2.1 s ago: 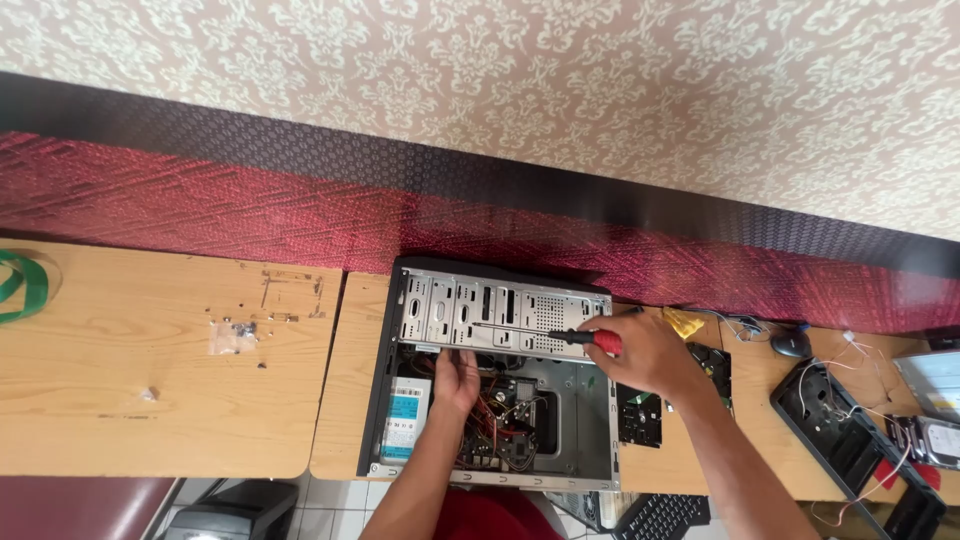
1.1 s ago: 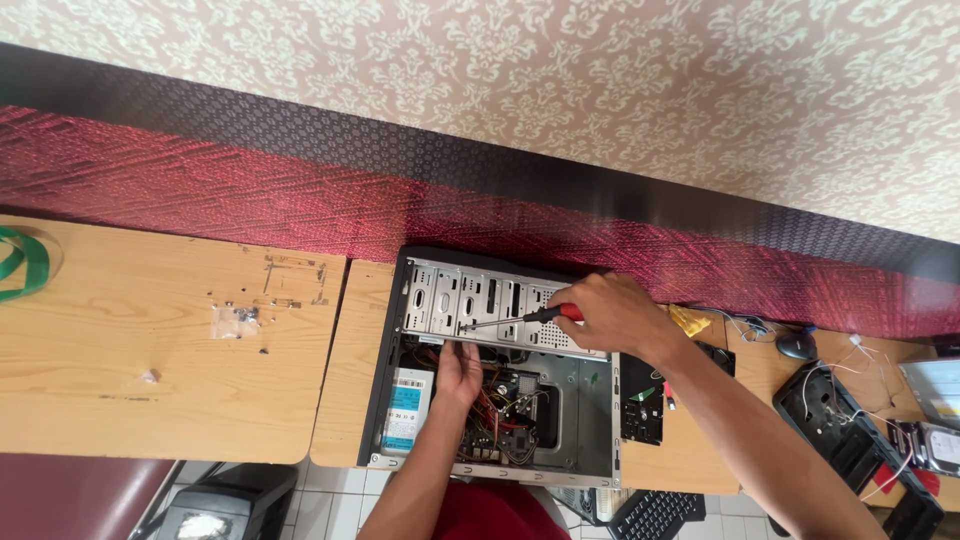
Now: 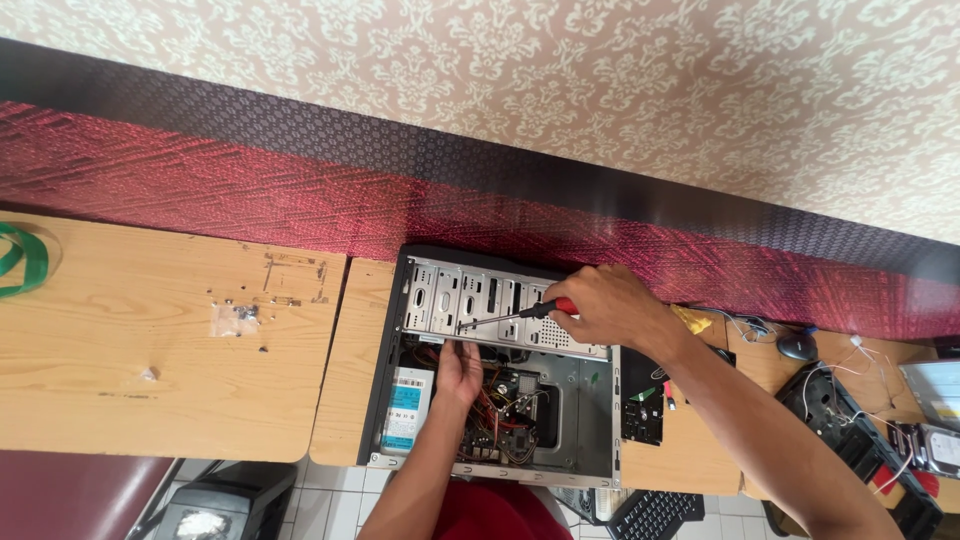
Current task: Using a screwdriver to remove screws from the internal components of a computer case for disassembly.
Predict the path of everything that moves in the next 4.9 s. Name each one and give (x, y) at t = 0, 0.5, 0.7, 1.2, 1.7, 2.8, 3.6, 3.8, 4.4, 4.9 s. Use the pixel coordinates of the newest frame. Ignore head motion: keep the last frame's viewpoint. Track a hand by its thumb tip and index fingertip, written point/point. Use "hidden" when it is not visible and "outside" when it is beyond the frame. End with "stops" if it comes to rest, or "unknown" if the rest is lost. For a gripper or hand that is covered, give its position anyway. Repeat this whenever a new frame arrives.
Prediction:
red and black screwdriver: (535, 310) (535, 311) (536, 311) (530, 309) (489, 321) (479, 302) (486, 293) (481, 307) (473, 294) (480, 300)
right hand: (557, 311)/(553, 305) (558, 312)/(550, 301) (559, 311)/(554, 305) (550, 317)/(556, 312) (519, 322)/(523, 324) (463, 305)/(461, 290) (473, 288)/(482, 275) (467, 308)/(453, 299) (459, 296)/(441, 272) (468, 308)/(446, 295)

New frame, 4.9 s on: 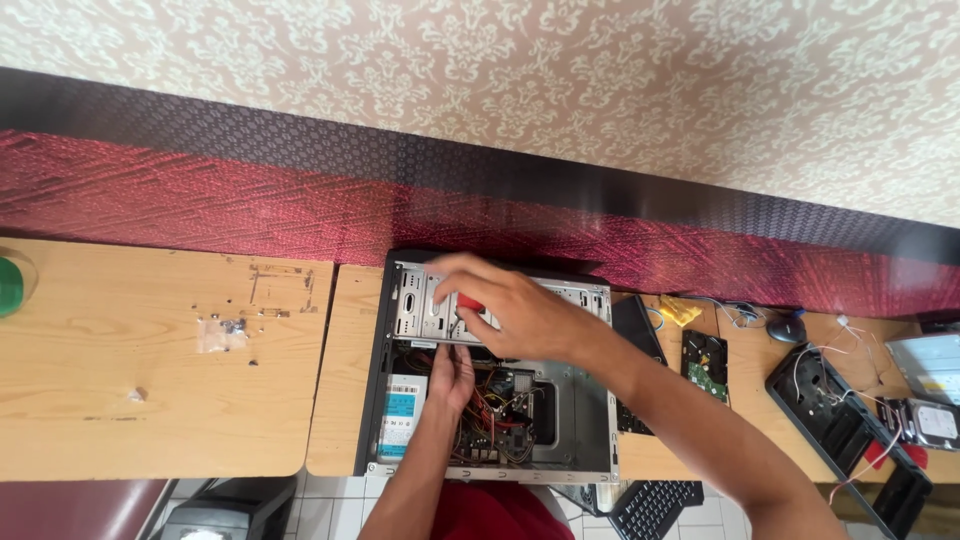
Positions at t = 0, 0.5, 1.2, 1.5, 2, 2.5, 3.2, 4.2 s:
right hand: (455, 315)/(432, 303) (447, 292)/(446, 265) (453, 301)/(424, 289) (467, 304)/(435, 289) (448, 292)/(466, 285) (460, 299)/(428, 291) (445, 293)/(430, 282) (457, 294)/(427, 283)

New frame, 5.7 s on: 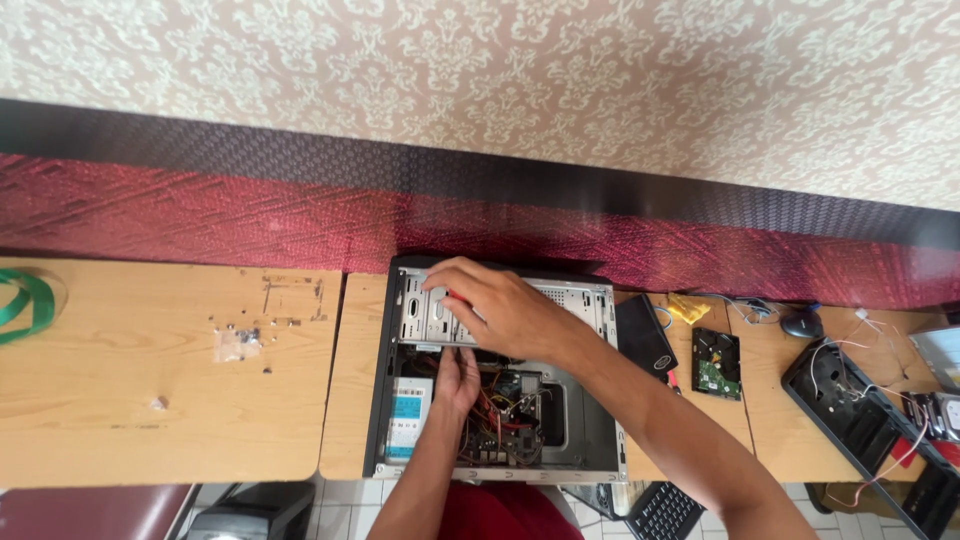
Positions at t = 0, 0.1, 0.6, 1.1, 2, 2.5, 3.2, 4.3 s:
red and black screwdriver: (453, 299) (454, 300) (462, 303) (458, 308) (453, 312) (452, 311) (466, 304) (474, 292)
right hand: (450, 300)/(425, 288) (444, 304)/(435, 294) (446, 305)/(437, 292) (439, 312)/(427, 302) (450, 319)/(414, 305) (424, 323)/(419, 307) (448, 306)/(443, 291) (457, 287)/(447, 277)

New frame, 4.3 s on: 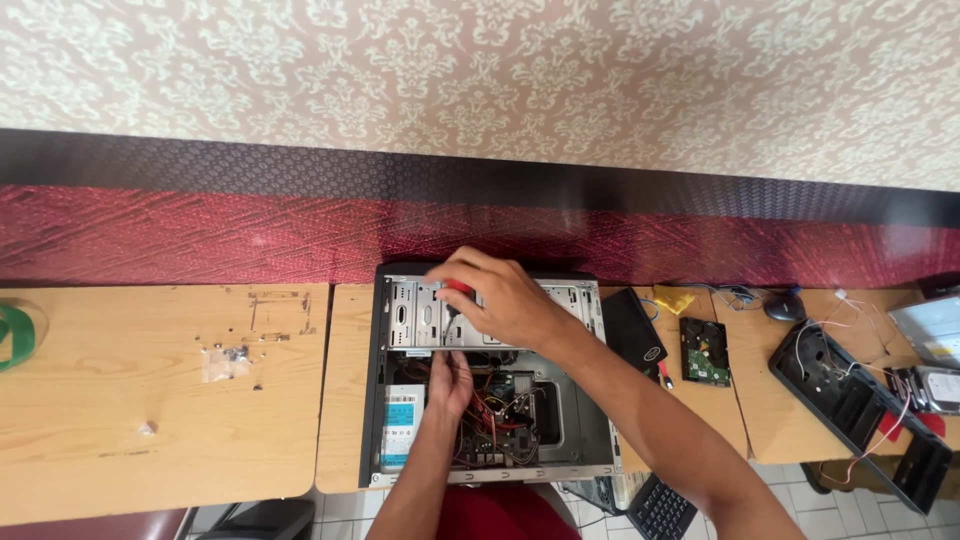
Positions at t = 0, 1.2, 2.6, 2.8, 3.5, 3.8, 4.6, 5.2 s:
red and black screwdriver: (456, 295) (481, 303) (451, 312) (444, 315) (436, 316) (438, 307) (447, 304) (450, 301)
right hand: (439, 292)/(429, 282) (496, 303)/(483, 286) (452, 322)/(428, 299) (426, 330)/(419, 319) (428, 318)/(410, 304) (419, 312)/(418, 295) (432, 307)/(429, 291) (437, 304)/(424, 282)

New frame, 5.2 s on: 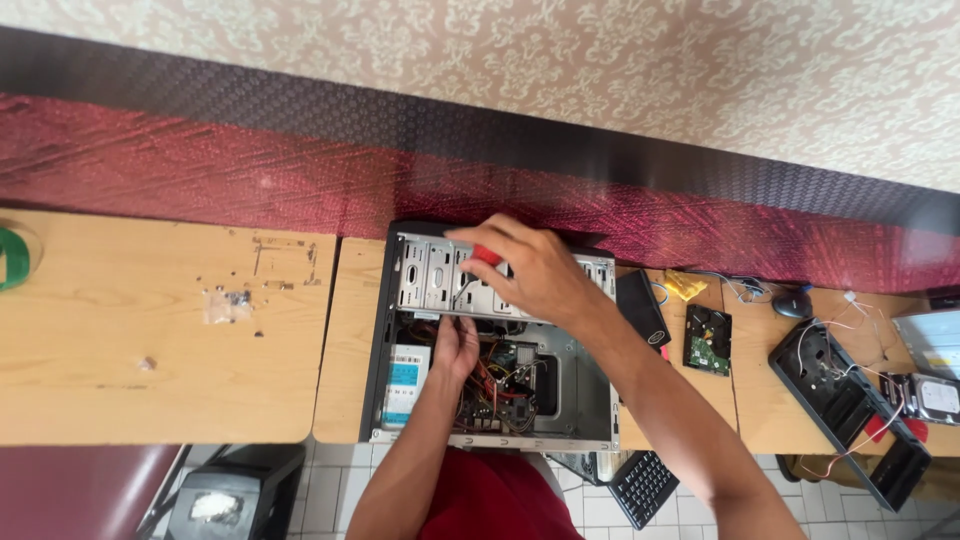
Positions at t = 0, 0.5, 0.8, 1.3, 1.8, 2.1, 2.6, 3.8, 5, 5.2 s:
red and black screwdriver: (480, 262) (481, 263) (468, 262) (469, 254) (483, 265) (480, 269) (471, 259) (480, 272) (470, 257) (492, 245)
right hand: (467, 265)/(454, 240) (481, 261)/(453, 237) (459, 261)/(431, 243) (437, 258)/(440, 216) (458, 254)/(459, 243) (456, 247)/(444, 242) (464, 263)/(432, 243) (476, 280)/(452, 247) (472, 244)/(447, 230) (500, 219)/(484, 201)

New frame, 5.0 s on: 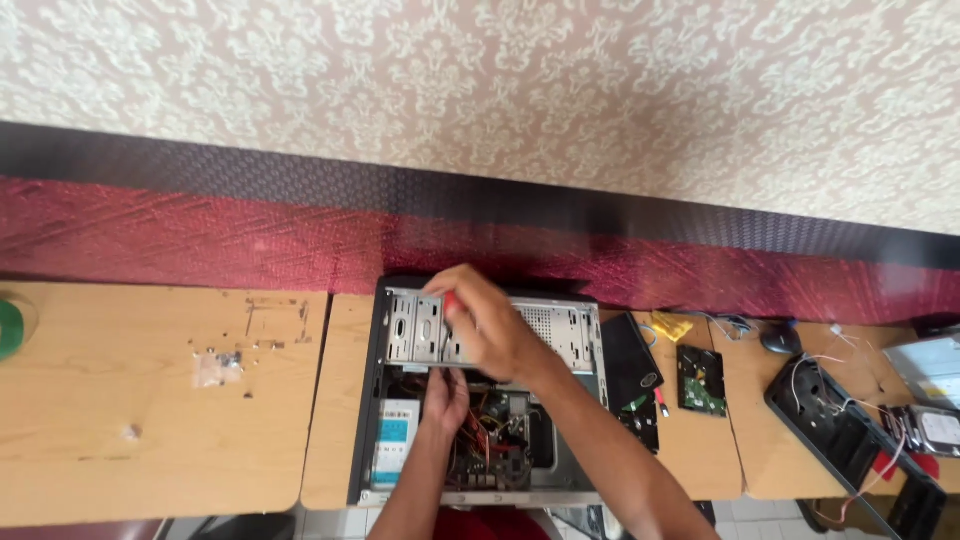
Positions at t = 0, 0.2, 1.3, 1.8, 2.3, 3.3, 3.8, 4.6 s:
red and black screwdriver: (450, 310) (472, 298) (458, 311) (449, 324) (455, 322) (467, 312) stops
right hand: (452, 299)/(429, 286) (479, 273)/(464, 257) (437, 316)/(426, 294) (431, 333)/(419, 309) (440, 330)/(426, 306) (465, 311)/(436, 288) (446, 316)/(442, 301) (447, 306)/(448, 294)

